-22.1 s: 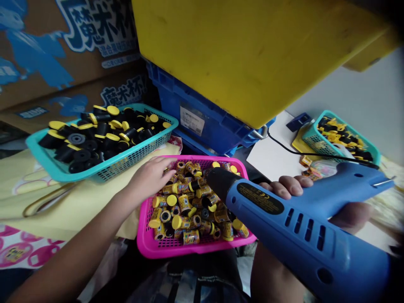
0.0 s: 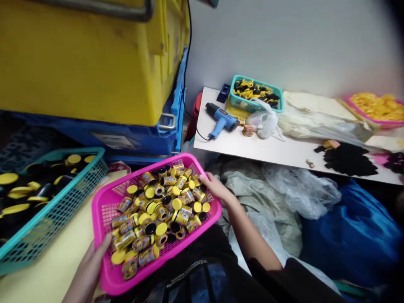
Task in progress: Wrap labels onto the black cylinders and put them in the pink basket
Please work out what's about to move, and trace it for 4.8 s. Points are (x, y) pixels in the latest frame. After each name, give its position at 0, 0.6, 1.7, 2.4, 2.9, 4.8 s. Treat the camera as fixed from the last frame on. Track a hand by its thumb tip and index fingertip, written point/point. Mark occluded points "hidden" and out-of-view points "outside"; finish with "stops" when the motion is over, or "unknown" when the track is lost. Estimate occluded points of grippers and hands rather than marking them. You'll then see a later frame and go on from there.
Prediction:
pink basket of labelled cylinders: (158, 217) (247, 181) (252, 143) stops
grey-green woven sack: (259, 202) (259, 202) (259, 202) (273, 213) (259, 200) (254, 196)
left hand: (110, 229)/(107, 224) (203, 175)/(200, 165) (212, 158)/(209, 156) (243, 192)/(237, 178) (237, 188)/(235, 188) (226, 153)/(229, 153)
right hand: (201, 174)/(199, 173) (282, 164)/(274, 161) (266, 186)/(262, 190) unknown

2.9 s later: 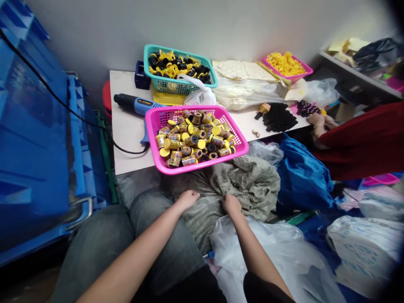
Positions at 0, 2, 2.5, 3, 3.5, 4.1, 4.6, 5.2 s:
grey-green woven sack: (227, 192) (221, 194) (221, 206) (220, 208) (214, 207) (203, 197) stops
labelled cylinder with yellow cap: hidden hidden hidden hidden hidden (220, 175) (230, 142) (223, 129)
left hand: (202, 195)/(200, 194) (171, 162)/(175, 160) (185, 177)/(183, 172) unknown
right hand: (217, 194)/(219, 193) (212, 223)/(216, 213) (188, 189)/(191, 188) (231, 155)/(234, 154) (193, 144)/(196, 130) (215, 178)/(220, 173) (227, 146)/(228, 140) (219, 130)/(222, 126)

